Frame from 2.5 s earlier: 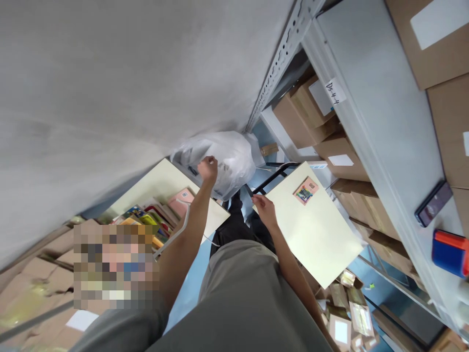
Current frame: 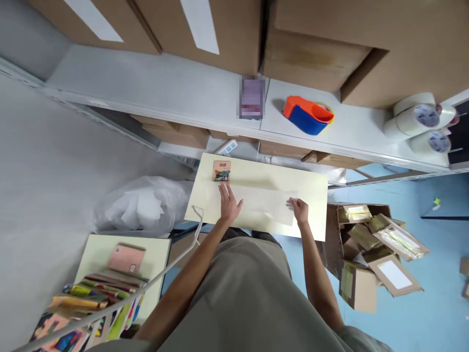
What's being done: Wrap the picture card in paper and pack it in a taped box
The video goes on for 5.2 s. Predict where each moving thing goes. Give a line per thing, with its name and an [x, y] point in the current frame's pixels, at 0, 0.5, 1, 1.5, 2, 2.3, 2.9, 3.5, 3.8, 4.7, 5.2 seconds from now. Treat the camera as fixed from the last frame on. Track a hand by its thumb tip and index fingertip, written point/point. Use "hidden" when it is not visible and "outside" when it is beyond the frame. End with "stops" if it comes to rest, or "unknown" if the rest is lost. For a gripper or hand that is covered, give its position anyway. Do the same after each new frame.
pink picture card: [221, 171] [221, 171] [221, 171] [221, 171] [221, 171] [221, 171] [221, 171] [221, 172] [221, 176] [287, 200] [287, 201]
white wrapping paper sheet: [262, 204] [277, 208] [279, 198] [276, 200] stops
left hand: [243, 198]/[228, 184] [253, 217]/[247, 199] [250, 200]/[247, 186] [257, 212]/[246, 194] [257, 213]/[242, 192] [258, 213]/[242, 194] [220, 188]/[218, 183] [217, 182]/[216, 183] [214, 184]/[213, 187] [277, 212]/[278, 212] [277, 211]/[276, 212]
right hand: [291, 196]/[289, 202] [310, 205]/[308, 211] [313, 197]/[307, 201] [269, 205]/[273, 195] [287, 215]/[294, 203] [286, 214]/[294, 204] [234, 192]/[235, 195] [226, 181]/[225, 191] [225, 184]/[225, 188] [294, 212]/[292, 214] [293, 212]/[292, 214]

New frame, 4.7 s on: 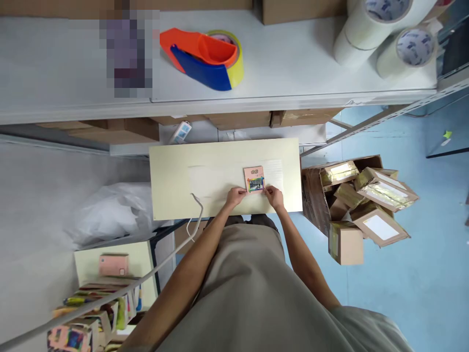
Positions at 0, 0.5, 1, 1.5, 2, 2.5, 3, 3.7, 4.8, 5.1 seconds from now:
left hand: [247, 193]/[248, 193] [247, 192]/[247, 193] [247, 192]/[248, 192] [249, 192]/[249, 188] [247, 187]/[247, 186] [247, 191]/[247, 186] [265, 191]/[252, 187] [251, 189]/[251, 188] [227, 187]/[228, 175] [229, 188]/[230, 176]
right hand: [264, 189]/[264, 192] [263, 190]/[263, 192] [280, 191]/[284, 190] [261, 193]/[262, 195] [248, 195]/[247, 194] [262, 169]/[265, 168] [260, 167]/[263, 165] [260, 172]/[252, 169] [248, 184]/[250, 179] [246, 187]/[249, 186]

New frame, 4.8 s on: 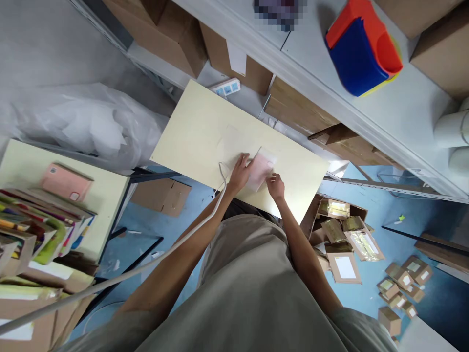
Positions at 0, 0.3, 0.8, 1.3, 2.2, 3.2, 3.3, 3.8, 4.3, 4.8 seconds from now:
white wrapping paper sheet: [254, 166] [258, 167] [252, 164] [240, 157] [236, 154] [225, 147] [226, 149] [213, 131] [196, 112] [197, 113]
left hand: [247, 170]/[254, 160] [248, 172]/[255, 161] [242, 167]/[251, 166] [212, 162]/[223, 157] [211, 164]/[223, 158] [208, 155]/[213, 146] [213, 157]/[217, 149] [199, 144]/[204, 136] [179, 127]/[178, 116] [184, 166]/[180, 154]
right hand: [267, 178]/[270, 175] [264, 180]/[266, 180] [256, 173]/[257, 175] [230, 160]/[230, 158] [236, 169]/[238, 170] [232, 157]/[237, 154] [234, 158]/[236, 156] [217, 146]/[221, 143] [201, 130]/[206, 128] [182, 165]/[183, 161]

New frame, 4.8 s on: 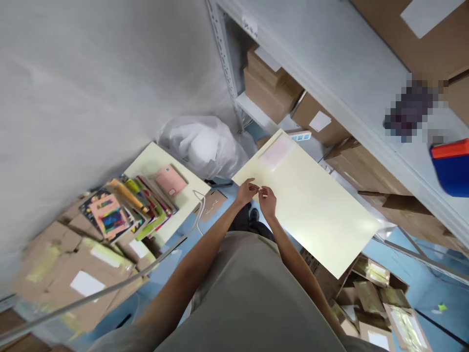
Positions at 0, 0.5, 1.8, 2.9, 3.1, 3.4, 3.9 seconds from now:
cardboard box with yellow tape: hidden hidden hidden [50, 291] [175, 254] [289, 221] [334, 220]
left hand: [257, 191]/[256, 180] [239, 229]/[237, 218] [113, 296]/[104, 279] outside unknown
right hand: [260, 191]/[260, 187] [240, 227]/[238, 224] [148, 299]/[155, 290] [240, 236]/[246, 216] [286, 235]/[293, 213] [336, 240]/[341, 224] [361, 259]/[359, 255]

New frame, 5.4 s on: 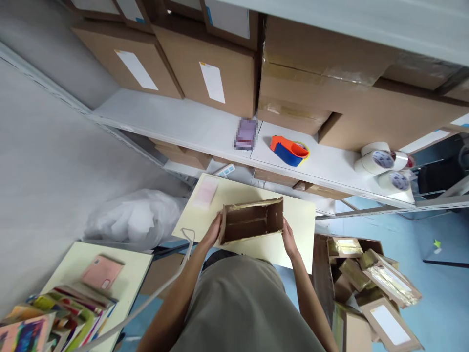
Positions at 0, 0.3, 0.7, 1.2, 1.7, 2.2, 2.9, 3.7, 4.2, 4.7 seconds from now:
right hand: [284, 221]/[279, 214] [280, 223]/[278, 214] [283, 224]/[278, 218] [278, 221]/[273, 217] [280, 217]/[279, 216] [274, 197]/[279, 197] [274, 224]/[274, 217] [267, 224]/[273, 214] stops

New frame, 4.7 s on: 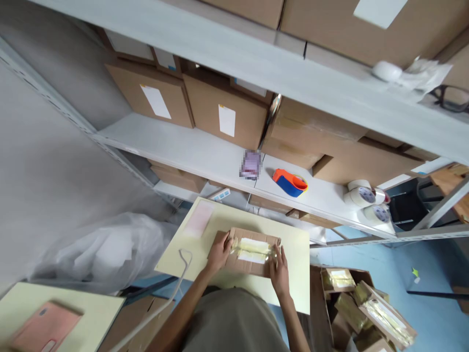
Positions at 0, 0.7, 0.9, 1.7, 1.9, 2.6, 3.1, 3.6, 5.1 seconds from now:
orange and blue tape dispenser: [289, 183] [288, 181] [284, 186] [255, 240] [252, 242] [242, 262] [236, 268] [243, 252] [269, 259]
left hand: [231, 239]/[232, 231] [278, 196]/[284, 189] [270, 203]/[273, 197] [230, 238]/[233, 228] [223, 239]/[230, 231] [222, 248]/[226, 250] [220, 249]/[223, 256] [225, 239]/[224, 244] [234, 254]/[236, 234]
right hand: [272, 257]/[274, 244] [287, 187]/[292, 177] [282, 193]/[288, 183] [254, 251]/[259, 236] [253, 255]/[256, 235] [240, 272]/[249, 253] [231, 271]/[248, 273] [236, 251]/[258, 260] [263, 257]/[275, 259]

